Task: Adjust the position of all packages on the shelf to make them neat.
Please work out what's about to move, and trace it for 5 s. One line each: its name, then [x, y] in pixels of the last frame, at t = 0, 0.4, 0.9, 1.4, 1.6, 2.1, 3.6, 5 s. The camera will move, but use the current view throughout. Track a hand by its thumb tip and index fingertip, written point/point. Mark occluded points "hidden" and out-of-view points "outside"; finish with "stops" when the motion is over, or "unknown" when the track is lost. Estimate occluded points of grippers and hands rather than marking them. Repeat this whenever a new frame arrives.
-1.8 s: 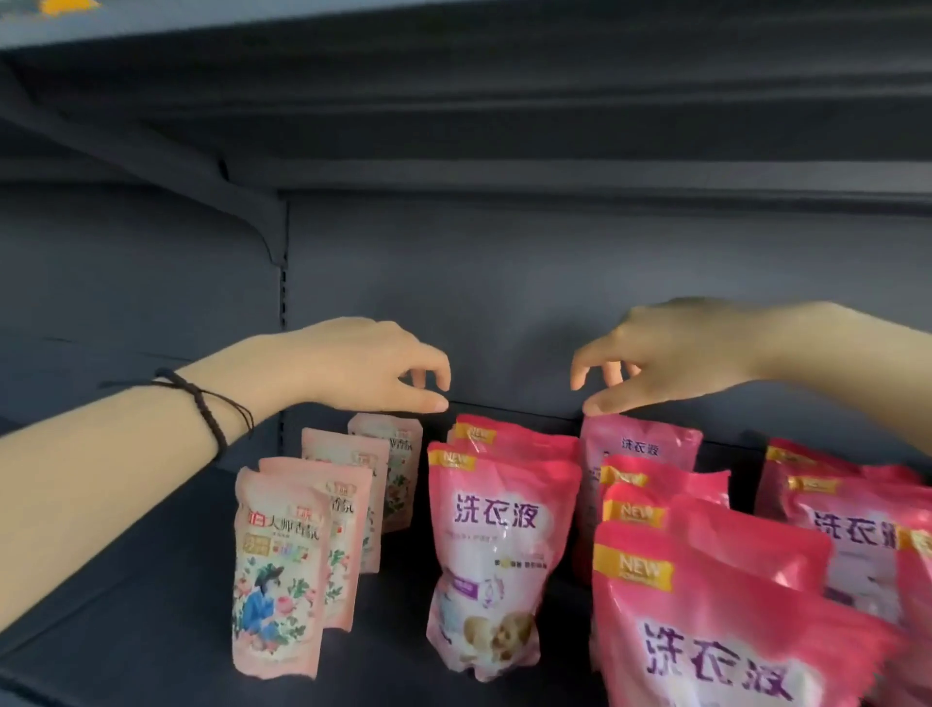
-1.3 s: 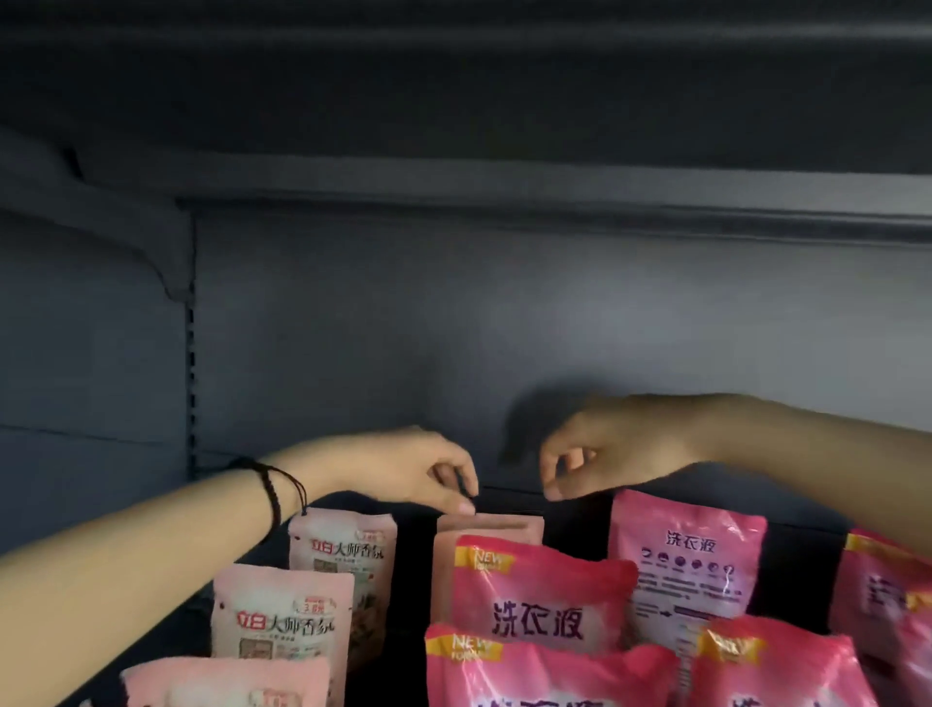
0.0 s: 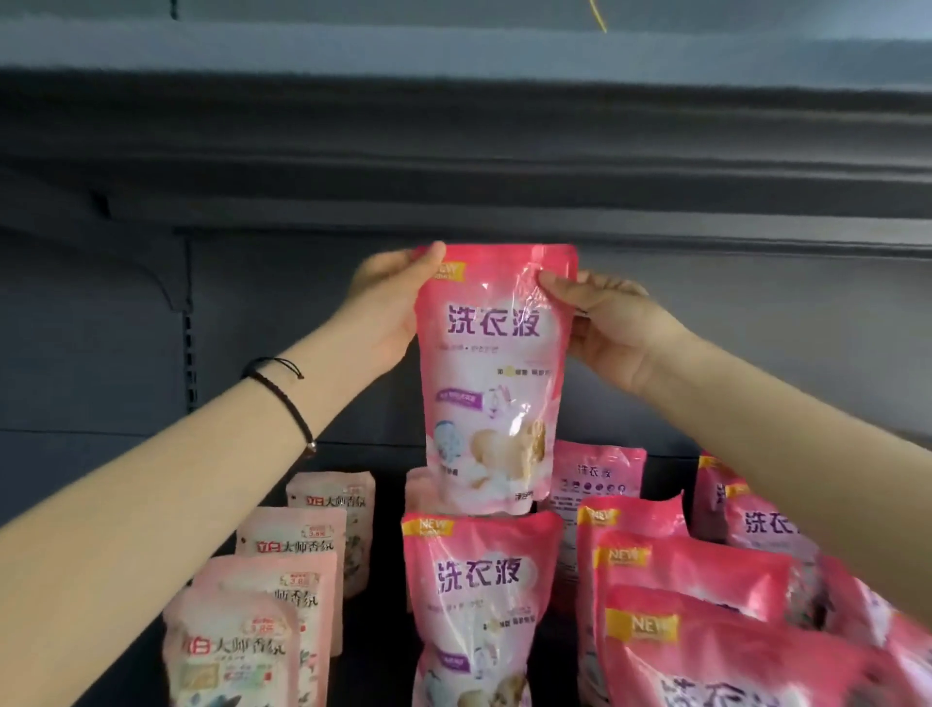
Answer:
pink laundry detergent pouch: [492, 379] [619, 441] outside outside outside outside outside [672, 669]
pink laundry detergent pouch: [597, 478] [597, 478] [597, 478] [597, 478] [597, 478] [597, 478] [597, 478] [582, 462]
left hand: [447, 248]/[448, 258] [545, 266]/[561, 290] [802, 438]/[819, 448] [778, 668]/[786, 680] [731, 629]/[747, 658] [665, 641]/[676, 647] [678, 650]/[662, 595] [564, 449]/[561, 446]
right hand: [532, 285]/[538, 290] [655, 248]/[657, 262] outside outside [899, 670]/outside [801, 665]/outside [786, 616]/[782, 601] [625, 448]/[631, 456]

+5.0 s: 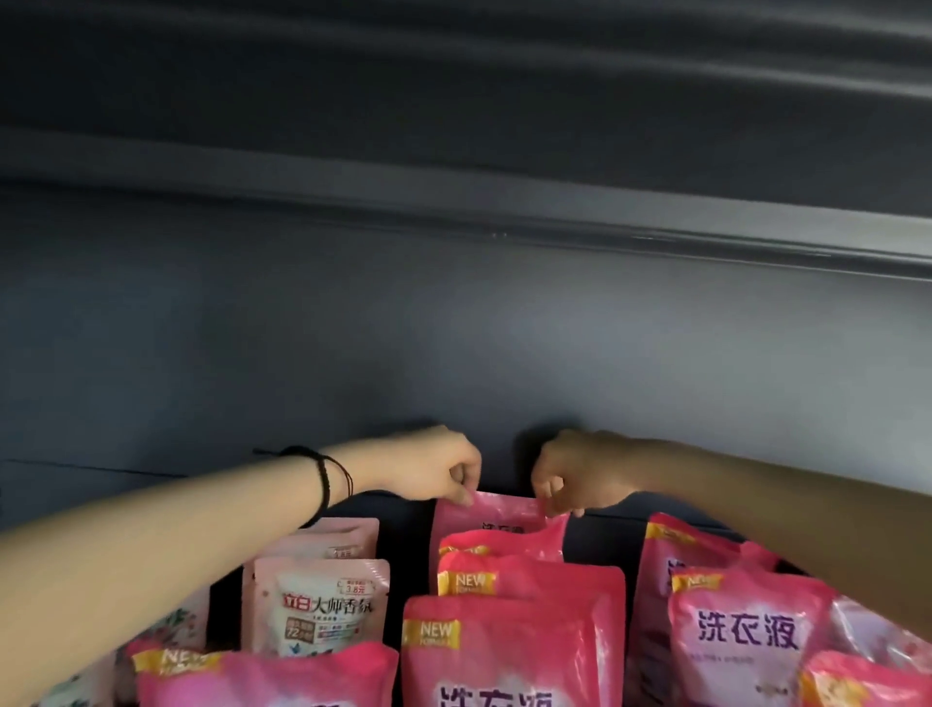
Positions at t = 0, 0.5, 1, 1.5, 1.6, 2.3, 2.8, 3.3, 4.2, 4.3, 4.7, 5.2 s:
pink laundry detergent pouch: [495, 519] [500, 417] [415, 379] outside outside outside outside outside outside hidden outside outside
left hand: [473, 500]/[471, 494] [465, 327]/[471, 329] [362, 228]/[366, 241] outside outside outside outside outside unknown
right hand: [551, 503]/[559, 513] [552, 317]/[545, 319] [511, 215]/[499, 199] outside/[197, 671] outside outside outside outside unknown

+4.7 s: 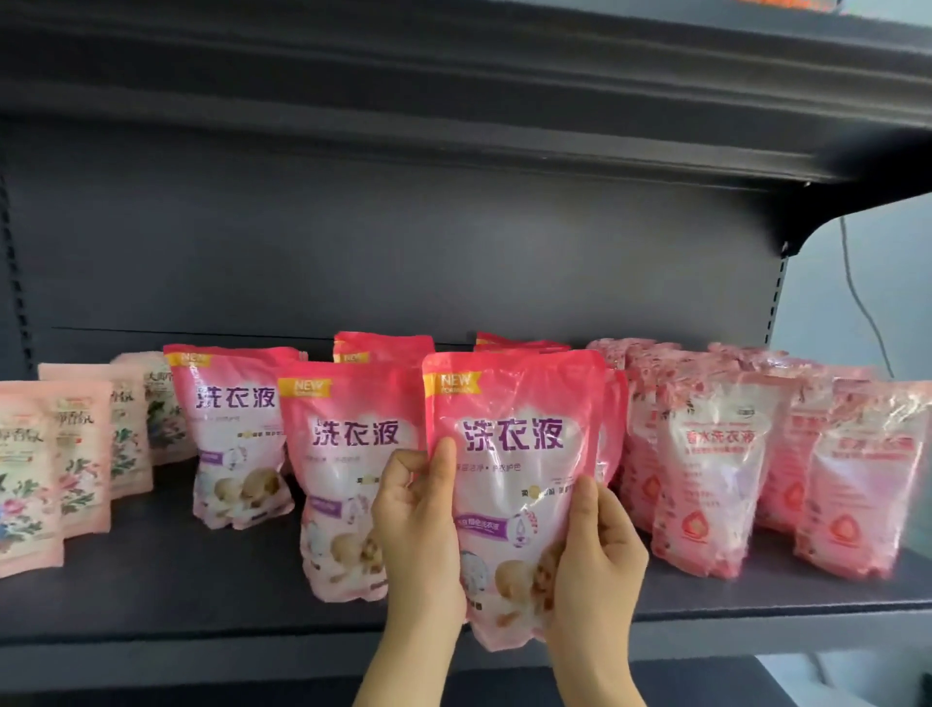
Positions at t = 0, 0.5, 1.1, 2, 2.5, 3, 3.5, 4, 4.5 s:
pink laundry detergent pouch: [513, 496] [566, 489] [565, 476] [588, 459] stops
pink laundry detergent pouch: [398, 424] [398, 424] [398, 424] [398, 424] [398, 424] [377, 437] [386, 367] [327, 273] [231, 263]
left hand: [447, 442]/[452, 470] [512, 442]/[519, 470] [529, 450]/[524, 444] [436, 324]/[415, 335] [328, 344]/[331, 336] [354, 358]/[363, 353] [361, 284]/[345, 291] [287, 128]/[277, 154] [159, 74]/[155, 98]
right hand: [591, 481]/[553, 513] [630, 481]/[599, 489] [622, 469]/[614, 469] [531, 324]/[535, 337] [399, 338]/[394, 339] [394, 354]/[399, 355] [410, 278]/[414, 285] [355, 208]/[348, 212] [276, 185]/[263, 204]

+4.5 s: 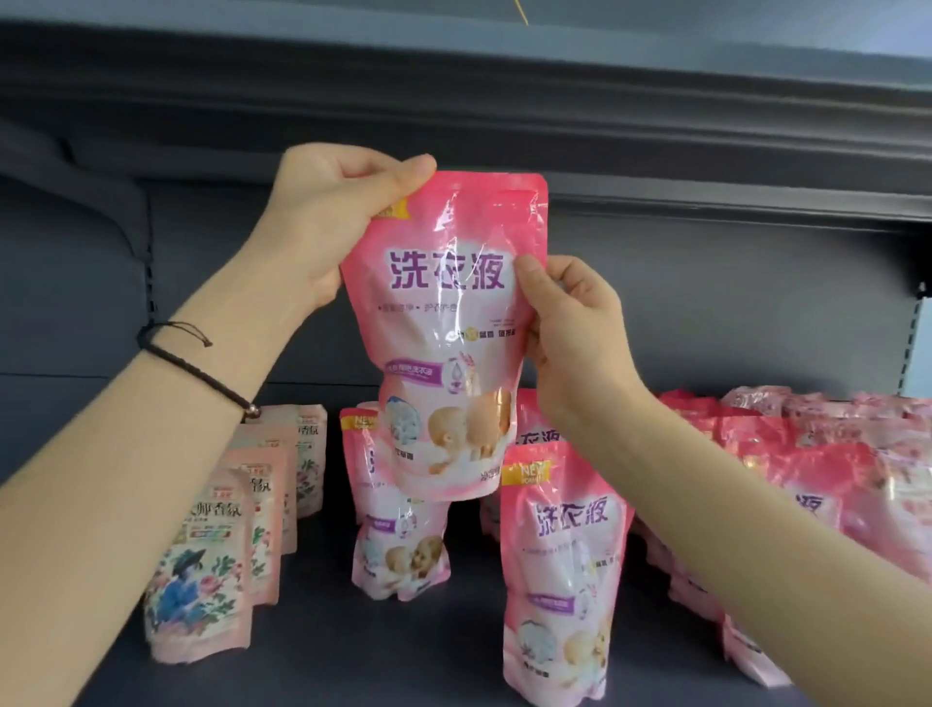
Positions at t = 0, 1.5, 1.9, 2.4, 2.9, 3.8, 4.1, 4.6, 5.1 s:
pink laundry detergent pouch: [564, 576] [564, 576] [564, 576] [564, 576] [564, 576] [541, 504] [539, 510] [542, 489] [537, 490]
pink laundry detergent pouch: [449, 335] [570, 563] [564, 543] [568, 573] [584, 582] [556, 543] stops
left hand: [437, 161]/[429, 184] [548, 600]/[531, 557] [533, 555]/[524, 531] [525, 574]/[517, 547] [518, 490]/[519, 465] [516, 437]/[513, 420] [530, 444]/[522, 431] [532, 444]/[509, 430] [481, 388]/[461, 379]
right hand: [520, 262]/[518, 284] [654, 485]/[658, 506] [640, 473]/[637, 488] [636, 497]/[628, 513] [665, 432]/[655, 420] [584, 449]/[604, 440] [578, 450]/[583, 450] [576, 416]/[581, 416] [550, 375]/[546, 373]

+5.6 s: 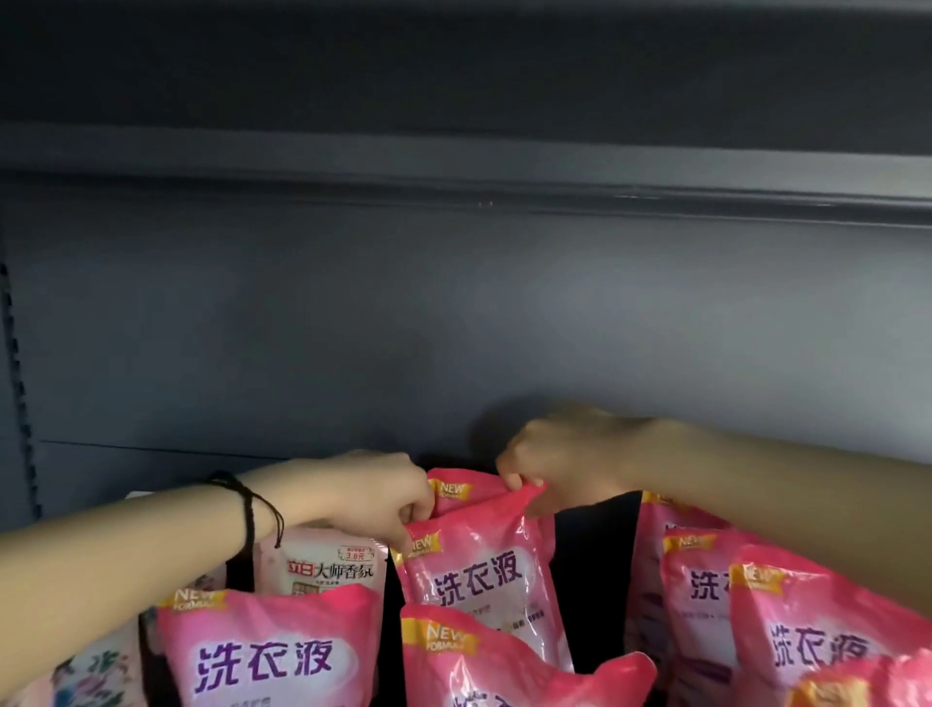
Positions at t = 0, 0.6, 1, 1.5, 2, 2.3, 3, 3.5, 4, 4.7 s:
pink laundry detergent pouch: [274, 659] [274, 659] [274, 659] outside [217, 676] [40, 556] outside outside outside outside
pink laundry detergent pouch: [481, 580] [502, 593] [456, 593] stops
left hand: [418, 552]/[411, 532] [448, 535]/[446, 525] [402, 521]/[393, 516] [157, 623]/[176, 576] [120, 534]/[124, 541] outside unknown
right hand: [520, 510]/[510, 488] [544, 530]/[551, 519] [536, 509]/[550, 496] [324, 618]/[356, 575] [287, 533]/[287, 550] outside unknown

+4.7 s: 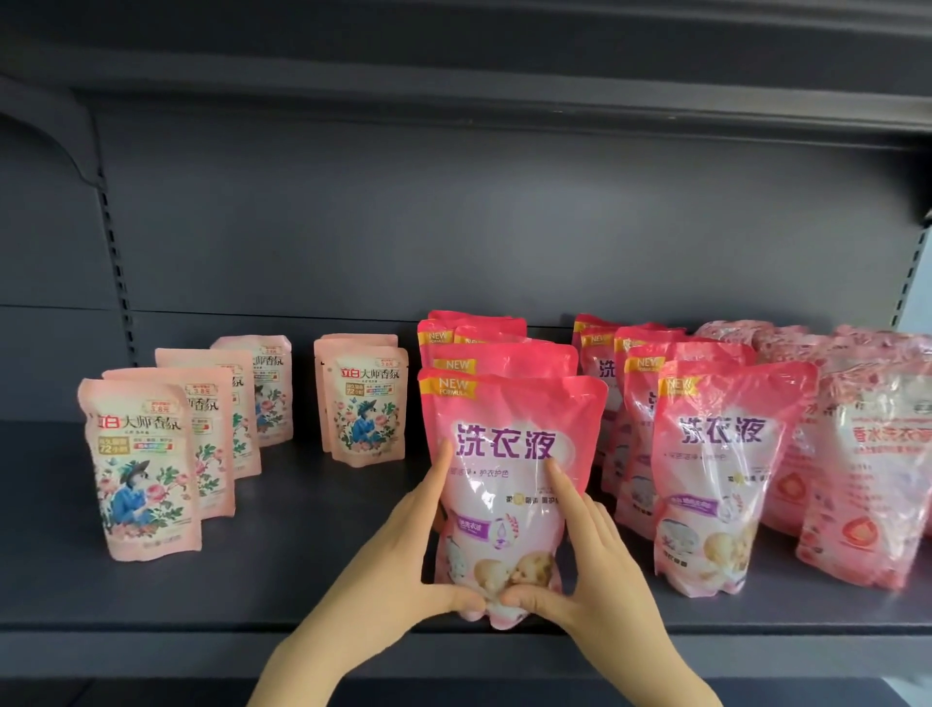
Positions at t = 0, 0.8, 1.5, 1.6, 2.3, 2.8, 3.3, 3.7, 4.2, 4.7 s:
pink laundry detergent pouch: [488, 335] hidden hidden hidden hidden [542, 379] [477, 315] [375, 355] [294, 450] [338, 462]
pink laundry detergent pouch: [507, 496] [519, 450] stops
left hand: [494, 603]/[435, 445] [434, 487]/[442, 390] [463, 312]/[469, 305] [470, 318]/[479, 312] [503, 332]/[505, 327] [503, 342]/[502, 337] [466, 255]/[466, 276] [348, 277]/[358, 288] [242, 360]/[269, 378] [285, 378]/[306, 407]
right hand: [481, 600]/[524, 441] [595, 478]/[574, 445] [552, 316]/[535, 310] [548, 325]/[533, 319] unknown

